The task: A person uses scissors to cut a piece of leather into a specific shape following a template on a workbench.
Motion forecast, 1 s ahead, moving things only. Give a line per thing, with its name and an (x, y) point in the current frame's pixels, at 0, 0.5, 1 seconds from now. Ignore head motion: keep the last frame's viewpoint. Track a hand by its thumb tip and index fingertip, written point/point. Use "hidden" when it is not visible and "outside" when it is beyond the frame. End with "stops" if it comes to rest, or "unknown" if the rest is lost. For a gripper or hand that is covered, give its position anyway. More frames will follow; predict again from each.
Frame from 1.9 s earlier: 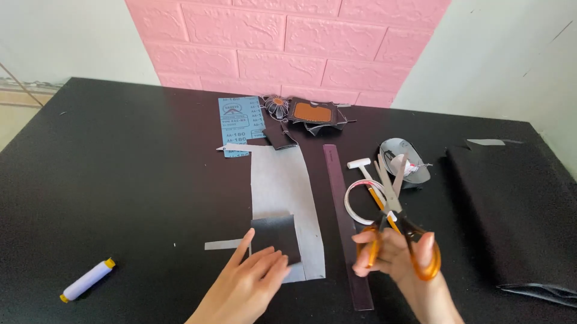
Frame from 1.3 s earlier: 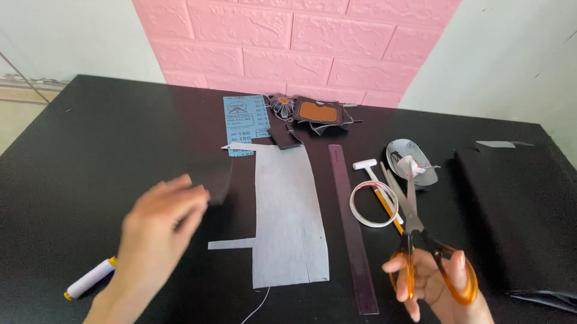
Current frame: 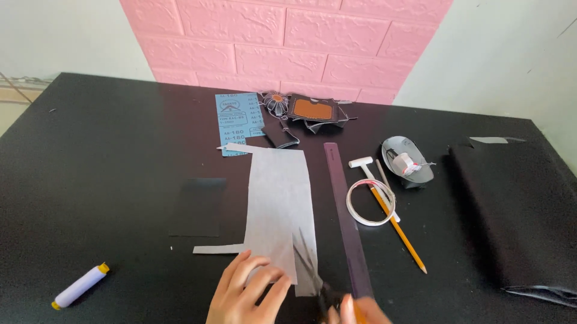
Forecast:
orange-handled scissors: (323, 290) (346, 269) hidden
large grey leather sheet: (280, 212) (263, 221) (263, 220)
left hand: (318, 307)/(292, 283) (257, 310)/(261, 306) (248, 312)/(246, 306)
right hand: (358, 299)/(352, 316) (372, 251)/(369, 286) unknown

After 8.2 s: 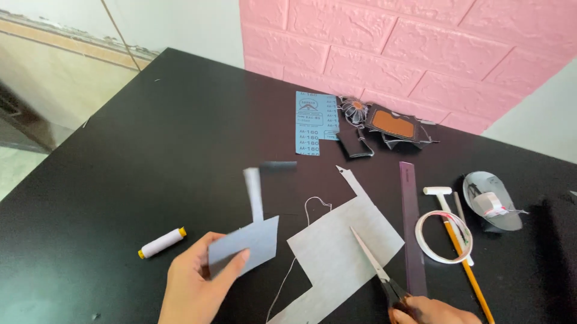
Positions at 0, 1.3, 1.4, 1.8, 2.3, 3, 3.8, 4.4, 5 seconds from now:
orange-handled scissors: (388, 283) (378, 295) stops
black leather rectangle with grey backing: (273, 186) (356, 182) (347, 239) (369, 255) (373, 263) (381, 260) (380, 262) (371, 258) (368, 259)
small grey leather piece with narrow tab: (245, 247) (280, 225) (297, 232) (369, 223) (378, 229) stops
left hand: (246, 253)/(242, 250) (265, 220)/(277, 209) (290, 217)/(315, 214) (374, 260)/(371, 235) (379, 271)/(382, 246) (364, 253)/(385, 249) (363, 253)/(386, 248) (377, 270)/(377, 259) (377, 273)/(377, 256)
right hand: (398, 314)/(395, 311) (375, 202)/(375, 213) (374, 241)/(378, 244) (396, 268)/(399, 265) (405, 279)/(396, 262) (409, 277)/(408, 256) (408, 279)/(408, 262) (403, 279)/(401, 261) (405, 278)/(403, 261)

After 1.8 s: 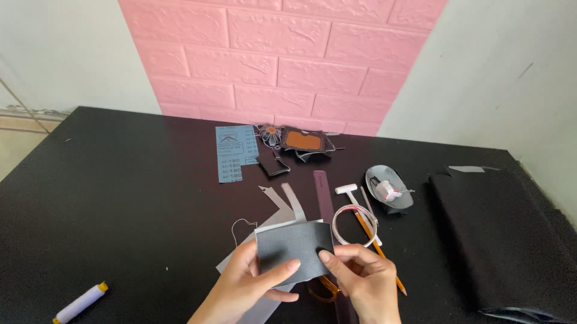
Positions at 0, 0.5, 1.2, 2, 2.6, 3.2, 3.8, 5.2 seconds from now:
black leather rectangle with grey backing: (295, 252) (300, 258) (306, 253) (306, 255) (300, 254) (298, 257) (305, 255) (296, 261)
small grey leather piece with narrow tab: (290, 224) (299, 227) (302, 221) (304, 222) (305, 224) (303, 225) (312, 223) (313, 226)
left hand: (292, 254)/(294, 234) (299, 263)/(303, 241) (283, 251)/(304, 243) (281, 251)/(305, 241) (299, 263)/(302, 254) (300, 265)/(302, 251) (285, 251)/(291, 243) (285, 255)/(271, 260)
right hand: (323, 257)/(326, 254) (332, 265)/(325, 252) (336, 262)/(335, 244) (337, 264)/(337, 249) (333, 265)/(331, 250) (334, 264)/(333, 249) (339, 262)/(338, 249) (328, 271)/(319, 252)

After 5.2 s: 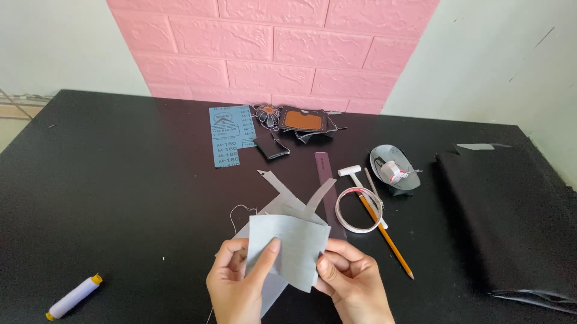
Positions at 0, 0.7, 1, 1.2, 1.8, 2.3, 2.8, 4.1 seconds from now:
black leather rectangle with grey backing: (287, 249) (311, 279) (308, 277) (311, 278) (314, 275) (312, 276) (312, 278) (294, 248)
small grey leather piece with narrow tab: (305, 214) (313, 243) (316, 237) (308, 251) (282, 295) (280, 296) (279, 299) (279, 218)
left hand: (275, 244)/(261, 249) (304, 264)/(305, 260) (294, 256)/(291, 264) (294, 255)/(299, 246) (290, 258)/(297, 244) (288, 255)/(298, 243) (286, 254)/(295, 237) (308, 269)/(308, 245)
right hand: (320, 260)/(311, 240) (335, 256)/(329, 229) (331, 252)/(327, 239) (335, 253)/(332, 243) (339, 249)/(337, 239) (337, 249)/(336, 237) (337, 250)/(336, 236) (331, 250)/(332, 239)

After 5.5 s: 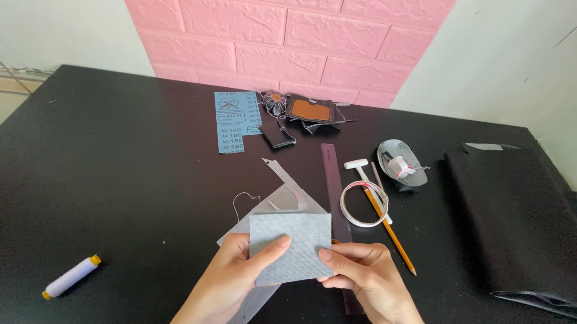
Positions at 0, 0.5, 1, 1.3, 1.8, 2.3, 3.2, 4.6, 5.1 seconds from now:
orange-handled scissors: (276, 207) (276, 207) (276, 207) (276, 207) (276, 207) (312, 245) (305, 268) (304, 269) (309, 258)
black leather rectangle with grey backing: (290, 247) (290, 247) (286, 247) (286, 249) (255, 228) (251, 228) (238, 225) (245, 223) (243, 221)
small grey leather piece with narrow tab: (293, 212) (289, 212) (279, 216) (280, 221) (247, 200) (243, 198) (226, 193) stops
left hand: (287, 240)/(301, 254) (288, 244)/(302, 246) (298, 246)/(301, 236) (298, 247)/(299, 234) (265, 227)/(267, 212) (262, 228)/(263, 206) (249, 224)/(254, 204) (255, 222)/(259, 213) (254, 221)/(259, 219)
right hand: (324, 256)/(317, 251) (324, 255)/(317, 248) (318, 258)/(313, 247) (319, 258)/(315, 247) (343, 258)/(345, 241) (315, 264)/(318, 255) (299, 301)/(283, 292) (291, 312)/(289, 293) (321, 273)/(299, 283)

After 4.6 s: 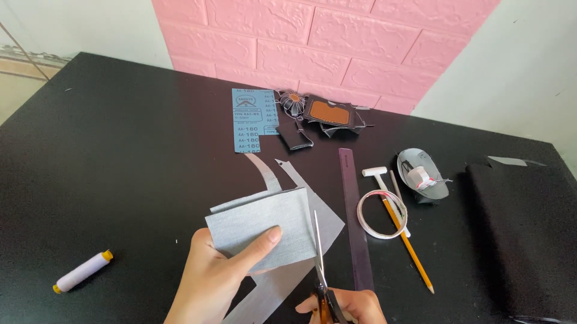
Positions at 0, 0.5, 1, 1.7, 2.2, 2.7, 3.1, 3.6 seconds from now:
orange-handled scissors: (323, 283) (334, 275) (397, 267) (400, 261) (389, 257) (328, 284) (323, 283) (336, 303)
black leather rectangle with grey backing: (263, 230) (262, 229) (294, 254) (288, 250) (285, 248) (267, 235) (263, 233) (288, 239)
small grey leather piece with narrow tab: (248, 199) (247, 197) (285, 219) (280, 215) (276, 213) (257, 201) (250, 200) (278, 205)
left hand: (275, 231)/(277, 220) (274, 229)/(278, 226) (310, 257)/(310, 236) (302, 254)/(307, 246) (299, 253)/(302, 243) (281, 237)/(281, 215) (278, 235)/(281, 218) (302, 244)/(304, 231)
right hand: (302, 322)/(300, 302) (338, 286)/(312, 294) (333, 279)/(333, 281) (348, 290)/(339, 272) (344, 275)/(333, 272) (324, 316)/(299, 299) outside/(297, 299) outside/(298, 312)

